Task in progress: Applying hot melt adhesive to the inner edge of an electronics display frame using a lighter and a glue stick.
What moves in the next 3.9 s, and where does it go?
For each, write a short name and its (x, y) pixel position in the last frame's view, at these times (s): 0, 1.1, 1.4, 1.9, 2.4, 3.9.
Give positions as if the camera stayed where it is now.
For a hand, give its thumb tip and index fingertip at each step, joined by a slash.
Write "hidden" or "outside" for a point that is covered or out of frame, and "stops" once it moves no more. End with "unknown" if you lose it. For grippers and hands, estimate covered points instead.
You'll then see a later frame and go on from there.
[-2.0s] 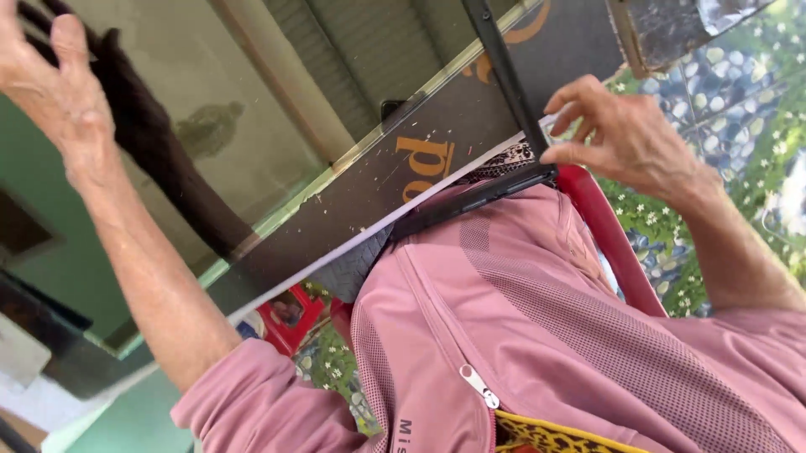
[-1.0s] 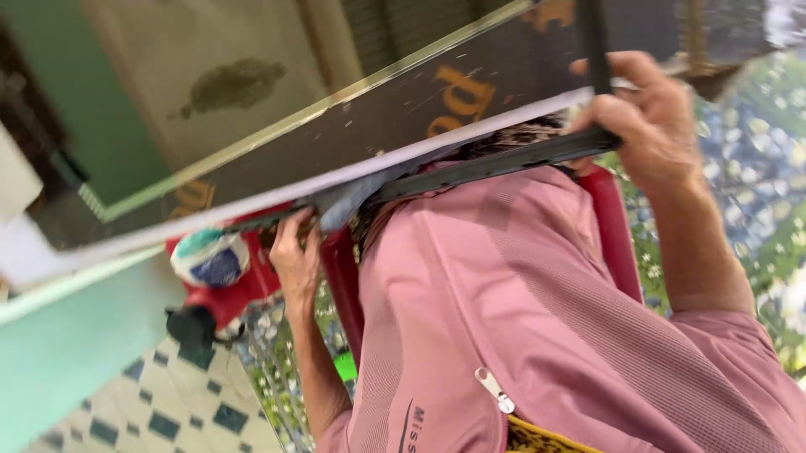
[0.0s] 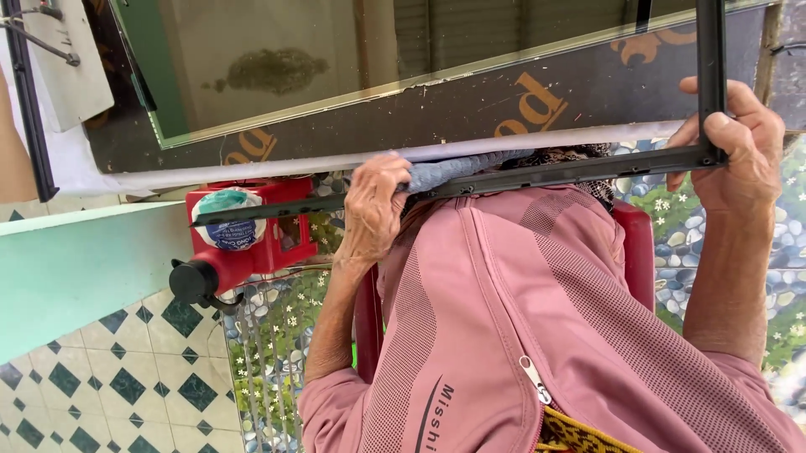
black plastic display frame: (466, 186) (444, 194) (450, 203) (431, 200) (425, 195) (391, 190)
folded blue-gray cloth: (453, 169) (419, 67) stops
left hand: (405, 183)/(404, 179) (425, 240)/(434, 201) (394, 214)/(413, 218) (376, 205)/(403, 221) (380, 199)/(377, 220) (398, 201)/(423, 209)
right hand: (705, 119)/(685, 83) (734, 123)/(706, 86) (706, 146)/(683, 104) (678, 152)/(657, 114) (658, 152)/(635, 131) (560, 125)/(552, 103)

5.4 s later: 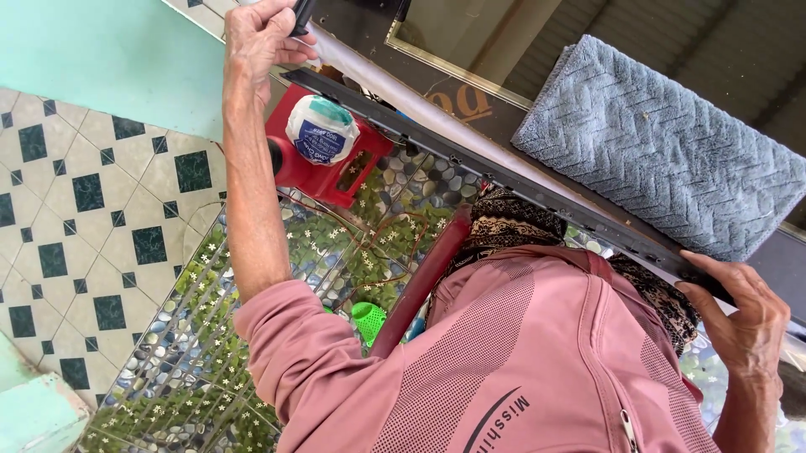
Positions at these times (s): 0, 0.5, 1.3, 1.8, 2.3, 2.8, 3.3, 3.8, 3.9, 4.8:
black plastic display frame: (579, 214) (571, 189) (565, 183) (565, 182) (578, 183) (614, 206) (619, 202) (526, 179) (588, 185) (615, 209)
left hand: (293, 12)/(305, 4) (291, 17)/outside (290, 20)/(304, 11) (293, 22)/(303, 3) (294, 27)/(299, 6) (280, 11)/outside outside outside outside outside
right hand: (677, 284)/(690, 253) (682, 269)/(699, 243) (686, 266)/(701, 240) (689, 265)/(703, 237) (687, 259)/(699, 234) (680, 254)/(690, 222) (696, 265)/(712, 233) outside outside outside

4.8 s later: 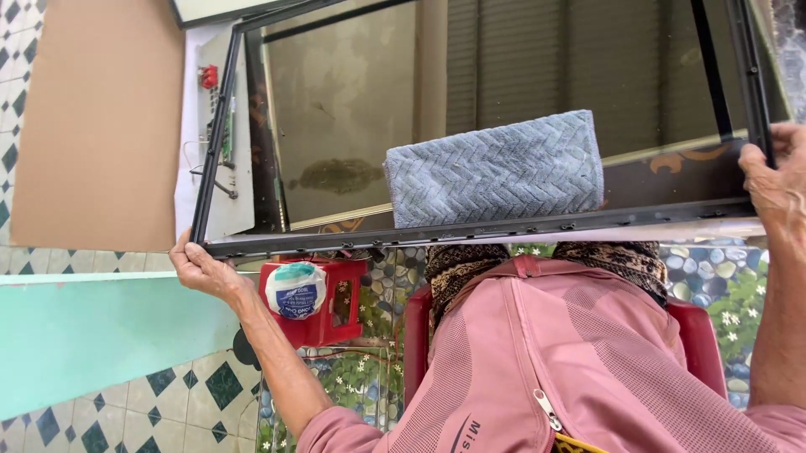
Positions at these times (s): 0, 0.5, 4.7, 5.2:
black plastic display frame: (485, 229) (502, 219) (585, 202) (607, 189)
left hand: (185, 249)/(189, 232) (195, 239)/(191, 231) (301, 262)/(303, 238) (338, 281)/(339, 263)
right hand: (751, 146)/(764, 131) outside unknown

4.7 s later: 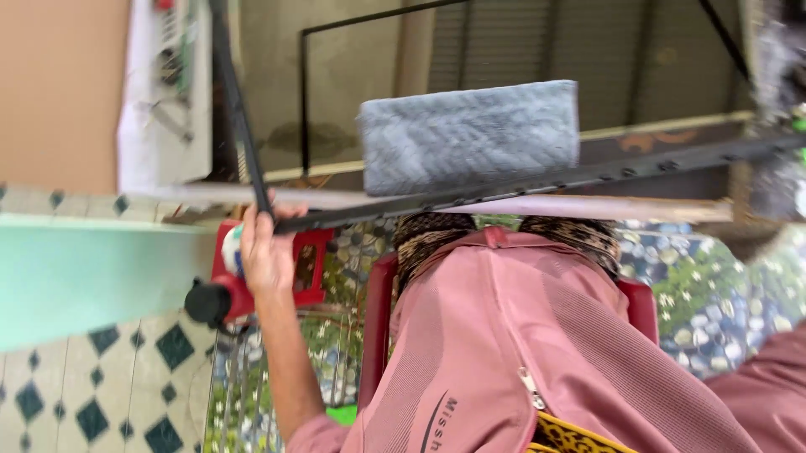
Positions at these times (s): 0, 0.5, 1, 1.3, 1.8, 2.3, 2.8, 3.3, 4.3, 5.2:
black plastic display frame: (554, 180) (576, 168) (519, 206) (511, 217) (490, 223) (484, 223) (484, 225) (488, 225) (535, 203) (609, 166)
left hand: (263, 218)/(266, 194) (301, 241)/(304, 223) (329, 252)/(335, 236) (328, 259)/(337, 243) (325, 264)/(339, 243) (329, 263)/(346, 248) (337, 264)/(350, 251) (339, 266)/(352, 250) (358, 263)/(363, 239) (380, 251)/(379, 229)

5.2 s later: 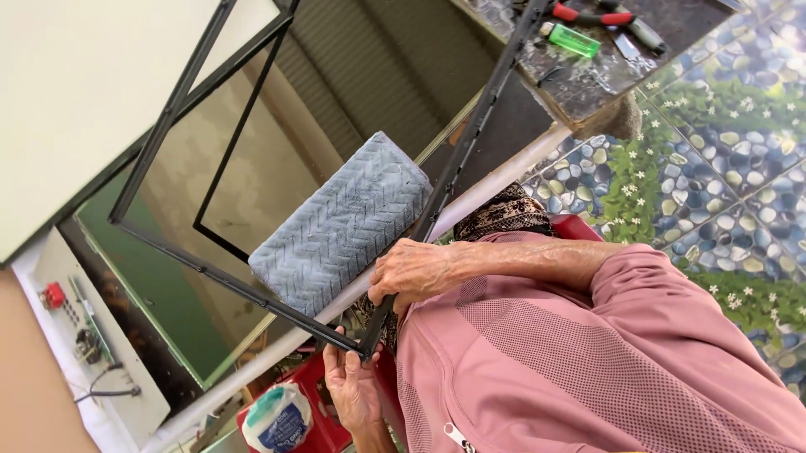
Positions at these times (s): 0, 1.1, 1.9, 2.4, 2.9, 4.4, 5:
black plastic display frame: (460, 157) (424, 169) (450, 131) (440, 116) (437, 122) (410, 169) (410, 169)
green lighter: (572, 40) (572, 40) (572, 40) (572, 40) (572, 40) (345, 331) (358, 310)
translucent hot glue stick: hidden hidden hidden hidden outside (401, 192) (368, 242)
left hand: (349, 352)/(339, 333) (337, 304)/(328, 282) (339, 306)/(331, 291) (322, 311)/(312, 297) (322, 312)/(311, 299) (317, 342)/(321, 327) (335, 325)/(330, 323)
right hand: (400, 314)/(389, 297) (382, 261)/(362, 251) (477, 141)/(477, 138) unknown

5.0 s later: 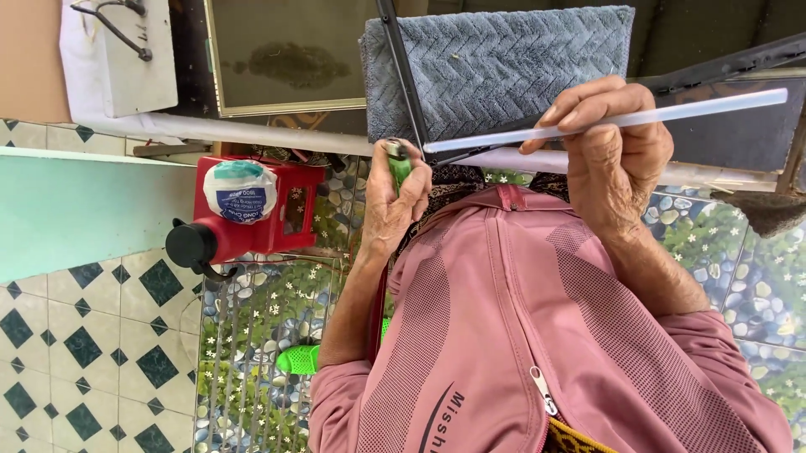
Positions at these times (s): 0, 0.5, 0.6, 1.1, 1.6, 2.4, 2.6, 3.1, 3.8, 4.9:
translucent hot glue stick: (607, 122) (570, 115) (568, 113) (553, 121) (565, 111) (563, 96) (550, 96) (526, 107) (512, 96) (508, 88)
left hand: (421, 166)/(416, 159) (414, 162)/(424, 142) (405, 158)/(417, 158) (378, 151)/(408, 178) (402, 159)/(413, 146) (394, 153)/(405, 180) (399, 150)/(406, 182) (407, 157)/(392, 178) (404, 155)/(390, 173) (406, 151)/(391, 169)
right hand: (606, 132)/(571, 122) (567, 121)/(549, 113) (556, 126)/(546, 113) (534, 131)/(530, 121) (547, 121)/(549, 109) (538, 97)/(550, 90) (525, 96)/(537, 93) (491, 107)/(506, 105) (484, 97)/(497, 92) (483, 88)/(492, 87)

